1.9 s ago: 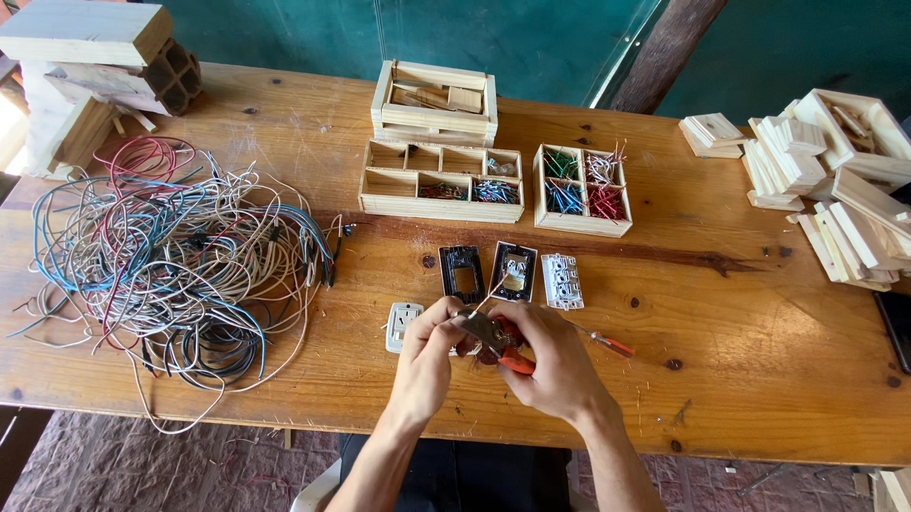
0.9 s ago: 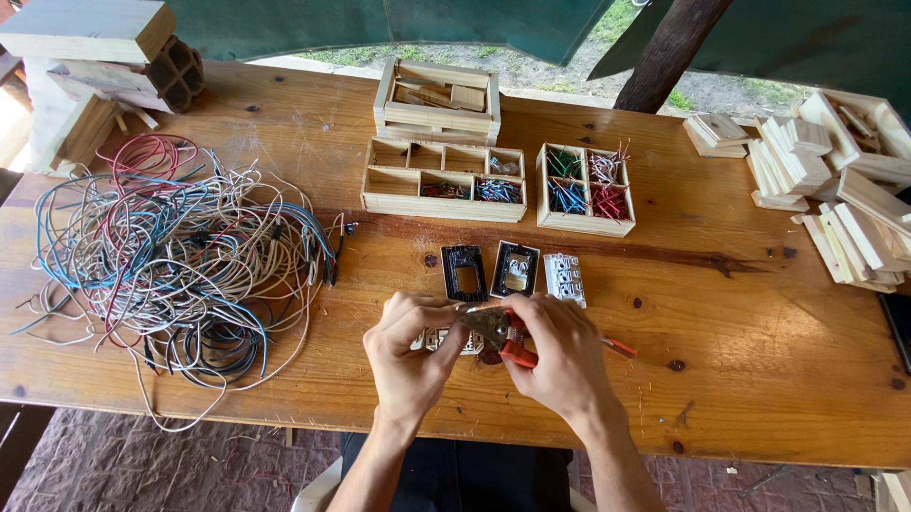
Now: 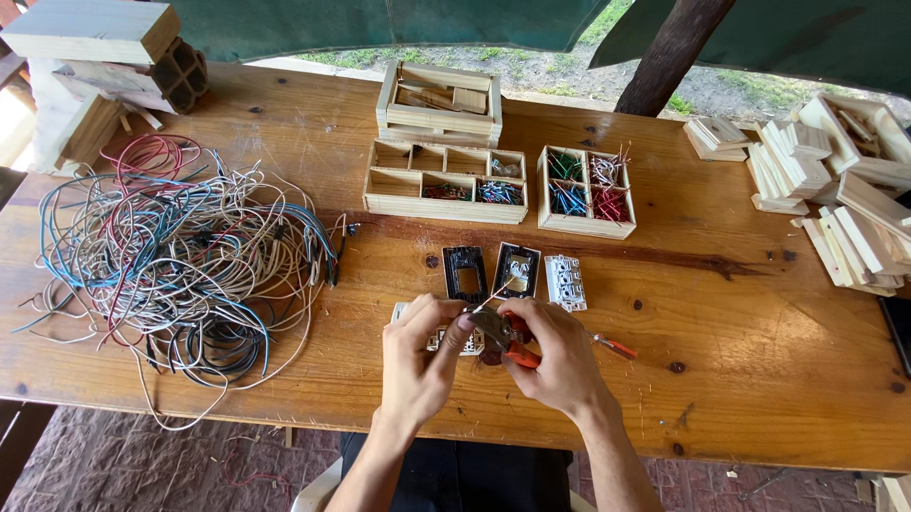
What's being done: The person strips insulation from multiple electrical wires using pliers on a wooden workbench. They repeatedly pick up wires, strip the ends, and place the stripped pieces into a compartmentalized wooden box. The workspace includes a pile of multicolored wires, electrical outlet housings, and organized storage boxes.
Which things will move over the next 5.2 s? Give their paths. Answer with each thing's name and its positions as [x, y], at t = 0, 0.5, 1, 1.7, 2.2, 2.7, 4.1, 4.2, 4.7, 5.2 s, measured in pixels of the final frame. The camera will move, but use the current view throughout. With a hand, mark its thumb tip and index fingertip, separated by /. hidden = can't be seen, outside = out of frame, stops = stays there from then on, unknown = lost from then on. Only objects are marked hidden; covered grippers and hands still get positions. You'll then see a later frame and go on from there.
orange-handled cutting pliers: [507, 338] [501, 341] [503, 342] [493, 347] [491, 344] [497, 337] [523, 311] [527, 316] [547, 326] [559, 321]
short white wire with copper end: [490, 297] [485, 294] [485, 298] [475, 294] [473, 292] [473, 288] [474, 242] [471, 240] [490, 157] [466, 155]
left hand: [466, 316]/[468, 320] [460, 318]/[470, 327] [463, 311]/[473, 339] [454, 315]/[447, 350] [455, 317]/[449, 347] [453, 316]/[447, 350] [504, 286]/[476, 282] [506, 283]/[478, 280] [483, 179]/[477, 182] [466, 180]/[462, 193]
right hand: [510, 352]/[502, 314] [496, 353]/[485, 309] [497, 356]/[479, 313] [485, 367]/[474, 337] [483, 368]/[475, 334] [481, 361]/[481, 323] [520, 322]/[510, 301] [521, 328]/[510, 311] [535, 340]/[525, 316] [540, 332]/[536, 312]

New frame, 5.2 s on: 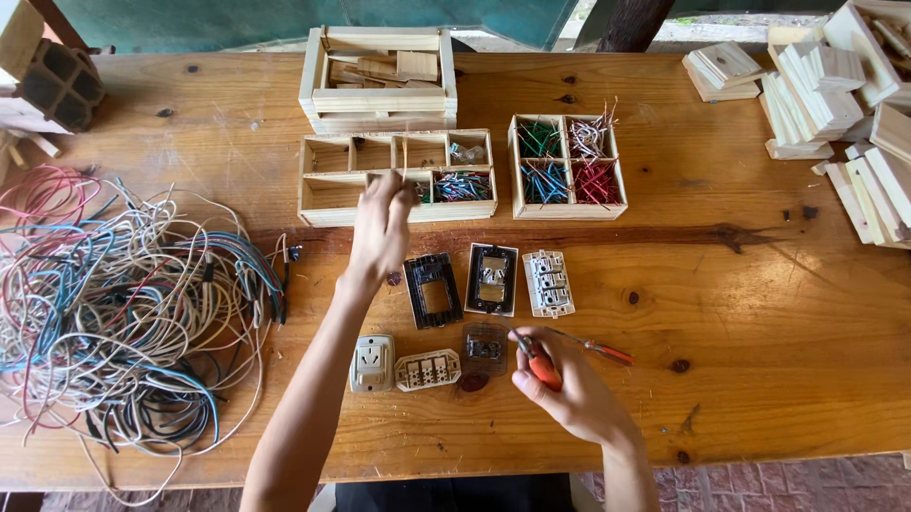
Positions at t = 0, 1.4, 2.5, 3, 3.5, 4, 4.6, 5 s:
orange-handled cutting pliers: [535, 360] [475, 397] [498, 374] [493, 379] [468, 415] [469, 413] [476, 402] [485, 371]
short white wire with copper end: [404, 161] [407, 371] [447, 342] [443, 344] [440, 337] [443, 335] [419, 332] [440, 391]
left hand: [409, 194]/[408, 208] [412, 392]/[427, 412] [434, 373]/[452, 374] [435, 370]/[456, 397] [430, 374]/[431, 414] [428, 373]/[427, 411] [407, 371]/[422, 406] [441, 397]/[457, 434]
right hand: [514, 377]/[509, 349] [466, 424]/[465, 370] [492, 400]/[489, 360] [486, 407]/[481, 366] [452, 429]/[443, 398] [459, 430]/[452, 399] [458, 421]/[455, 383] [445, 394]/[444, 347]

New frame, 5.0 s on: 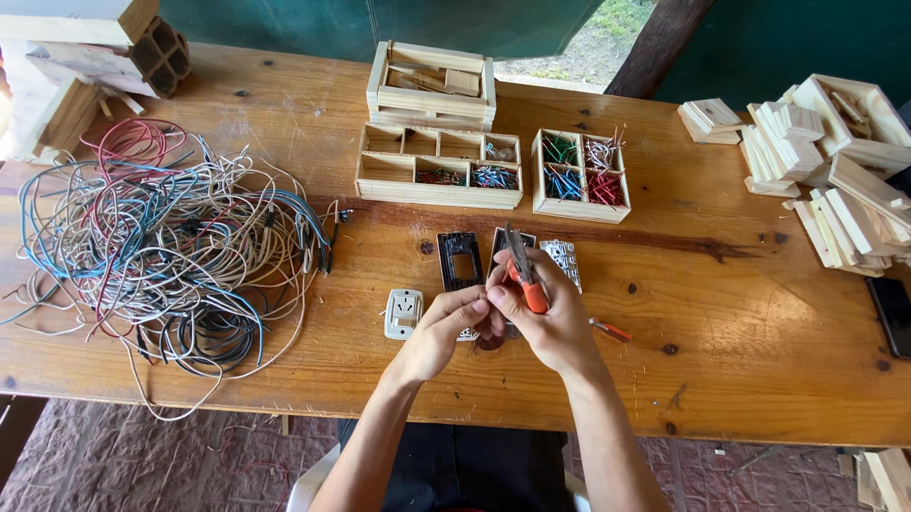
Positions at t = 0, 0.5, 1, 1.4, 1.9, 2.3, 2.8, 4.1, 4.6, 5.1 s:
orange-handled cutting pliers: [525, 276] [574, 282] [598, 295] [596, 296] [578, 290] [549, 316] [536, 355] [582, 354] [611, 370] [661, 383]
short white wire with copper end: [487, 292] [526, 306] [546, 315] [541, 316] [526, 294] [517, 295] [505, 319] hidden hidden hidden
left hand: [487, 298]/[496, 330] [451, 288]/[514, 320] [494, 321]/[519, 329] [510, 329]/[524, 315] [511, 317]/[515, 311] [495, 308]/[496, 310] [503, 327]/[506, 316] [476, 174]/[481, 179] [504, 300]/[514, 300] [591, 388]/[586, 343]
right hand: [493, 291]/[494, 257] [529, 298]/[534, 268] [544, 318]/[555, 277] [542, 316]/[556, 275] [532, 306]/[541, 269] [521, 298]/[535, 269] [515, 330]/[535, 319] [567, 346]/[581, 328] [597, 358]/[597, 344] [656, 365]/[653, 355]

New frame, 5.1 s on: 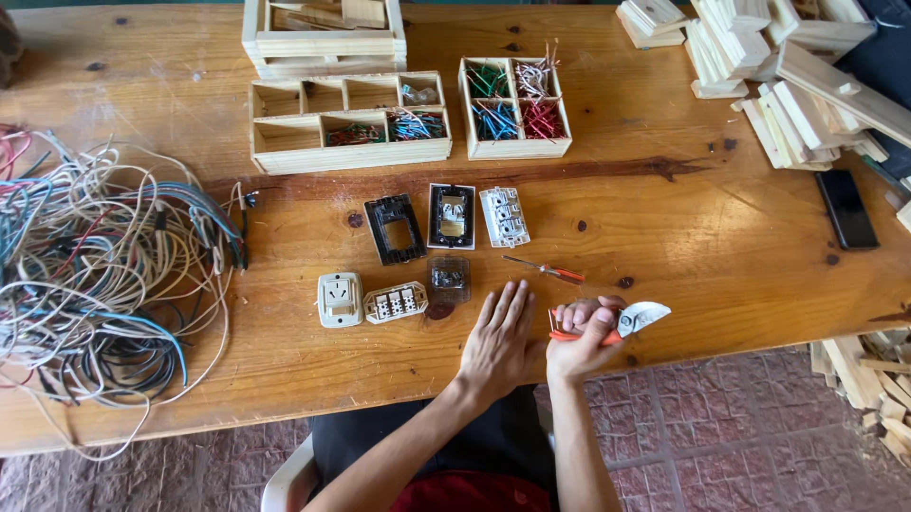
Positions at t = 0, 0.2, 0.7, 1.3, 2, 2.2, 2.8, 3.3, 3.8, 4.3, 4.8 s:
orange-handled cutting pliers: [613, 326] [607, 329] [446, 282] [471, 289] [478, 294] [506, 292] [504, 277] [536, 279] [530, 272] [517, 271] [517, 276]
small clear plastic box: [448, 279] [448, 279] [440, 274] [461, 289] stops
left hand: [546, 341]/[535, 297] [540, 319]/[541, 280] [388, 304]/[392, 285] [421, 302]/[402, 292] [369, 327]/[333, 272] [373, 327]/[333, 280] [446, 330]/[450, 302] [329, 343]/[326, 336] [289, 347]/[285, 340] [285, 348]/[284, 343] [203, 279]/[202, 272]
right hand: [607, 309]/[604, 298] [601, 315]/[597, 303] [448, 290]/[455, 263] [477, 303]/[466, 271] [479, 306]/[476, 275] [477, 293]/[483, 268] [492, 272]/[485, 269] [515, 276]/[504, 251] [514, 265]/[516, 255] [501, 266]/[505, 258] [502, 271]/[506, 262]

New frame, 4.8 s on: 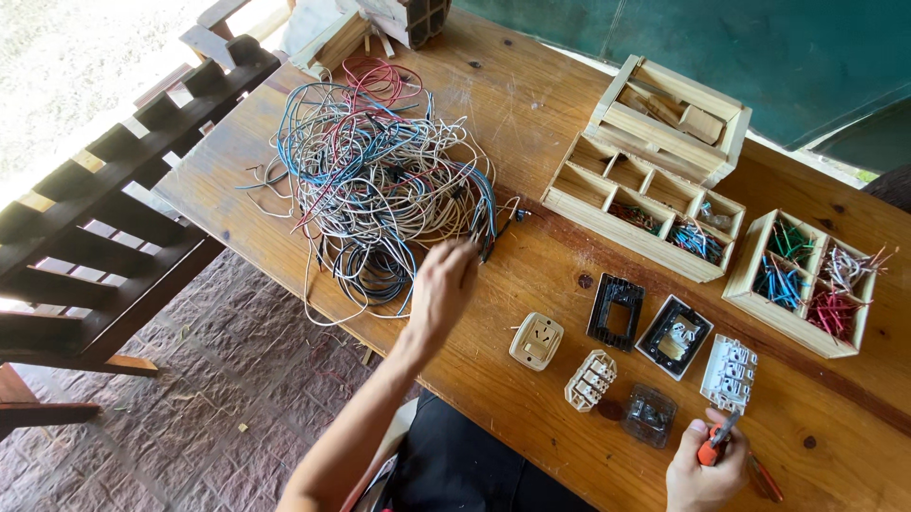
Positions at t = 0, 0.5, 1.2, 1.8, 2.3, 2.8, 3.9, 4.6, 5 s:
orange-handled cutting pliers: [716, 441] [714, 443] [711, 438] [731, 466] [690, 437] [771, 407] [651, 392] [636, 386] [629, 381]
long white wire: hidden [437, 123] [439, 87] [525, 250] [511, 342] [654, 366] [609, 407] [622, 359] [619, 353]
left hand: [478, 259]/[479, 253] [417, 125]/[434, 136] [445, 23]/[447, 32] [573, 118]/[582, 113] [570, 215]/[577, 225] [639, 369]/[654, 367] [635, 357]/[638, 354] [632, 360]/[637, 353] [619, 354]/[631, 349]
right hand: [702, 424]/[711, 419] [700, 423]/[710, 418] [697, 421]/[708, 416] [717, 441]/[726, 424] [669, 419]/[673, 391] [757, 393]/[696, 365] [634, 391]/[636, 364] [622, 389]/[631, 370] [623, 391]/[638, 373]

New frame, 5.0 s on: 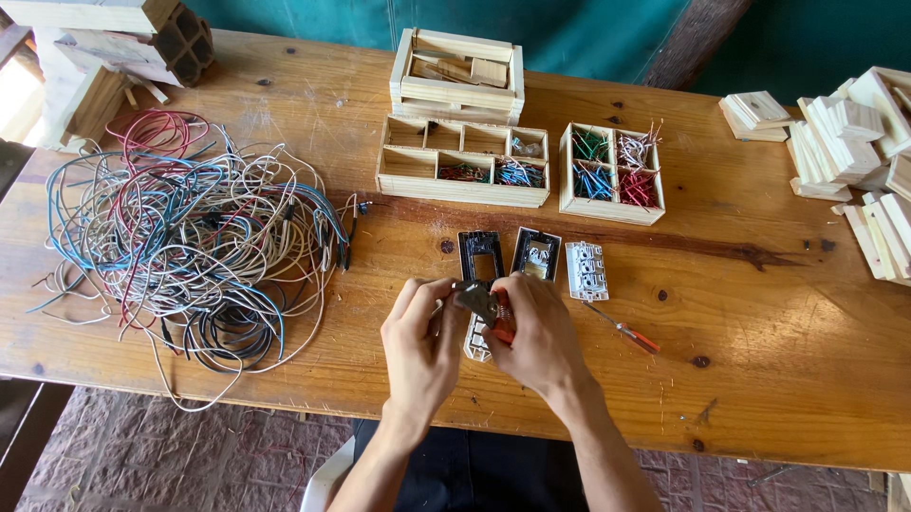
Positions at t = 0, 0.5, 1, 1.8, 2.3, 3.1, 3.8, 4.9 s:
orange-handled cutting pliers: [488, 310] [499, 315] [490, 323] [492, 323] [503, 322] [515, 340] [499, 351] [496, 340]
long white wire: [451, 290] [451, 364] [442, 312] [347, 313] [387, 292] [437, 313] [376, 264] [418, 278]
left hand: [452, 291]/[459, 282] [468, 314]/[470, 330] [453, 311]/[450, 313] [450, 320]/[457, 329] [464, 318]/[468, 305] [481, 351]/[480, 366] [467, 330]/[470, 336] [482, 334]/[461, 330]
right hand: [488, 321]/[491, 299] [493, 318]/[503, 299] [485, 336]/[491, 309] [486, 327]/[498, 307] [495, 326]/[508, 309] [508, 330]/[515, 320] [477, 351]/[488, 344] [478, 349]/[483, 348]

